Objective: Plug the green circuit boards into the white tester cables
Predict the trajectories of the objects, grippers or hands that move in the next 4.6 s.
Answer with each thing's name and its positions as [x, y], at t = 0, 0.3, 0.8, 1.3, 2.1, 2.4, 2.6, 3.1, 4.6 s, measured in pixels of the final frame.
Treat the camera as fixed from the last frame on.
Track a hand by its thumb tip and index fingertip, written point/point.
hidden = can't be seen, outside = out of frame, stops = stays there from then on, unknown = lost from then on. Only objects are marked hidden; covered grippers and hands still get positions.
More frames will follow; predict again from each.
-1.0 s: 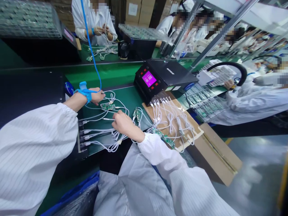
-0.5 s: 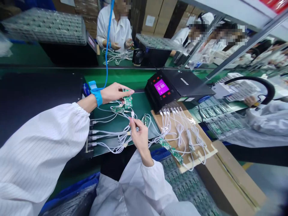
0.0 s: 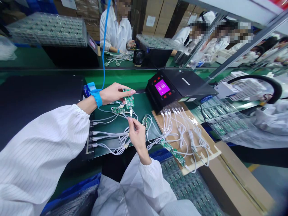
green circuit board: [129, 100] [129, 100] [126, 101] [126, 101] hidden hidden hidden [113, 97] [113, 97]
green circuit board: [118, 110] [118, 110] [118, 110] [118, 110] [125, 110] [127, 116] [129, 118] [129, 122] hidden
white tester cable: [131, 116] [130, 117] [130, 117] [130, 117] [131, 123] [132, 125] [134, 126] [133, 127] [132, 125]
left hand: [137, 93]/[136, 94] [136, 95]/[135, 94] [133, 106]/[129, 103] [134, 107]/[128, 104] [127, 119]/[130, 115] [126, 124]/[131, 120] [127, 124]/[135, 122] [128, 127]/[135, 126] [134, 128]/[138, 124]
right hand: [129, 118]/[124, 118] [128, 118]/[123, 119] [130, 118]/[125, 119] [129, 118]/[125, 120] [132, 124]/[129, 120] [132, 128]/[131, 123] [134, 129]/[133, 125] [133, 129]/[132, 126] [134, 126]/[132, 125]

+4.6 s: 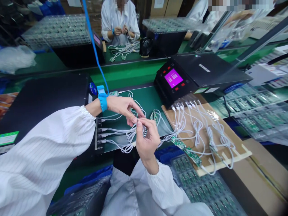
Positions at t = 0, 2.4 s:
white tester cable: [137, 122] [136, 106]
left hand: [140, 126]/[145, 121] [128, 100]/[123, 99]
right hand: [140, 123]/[137, 122] [135, 107]/[134, 107]

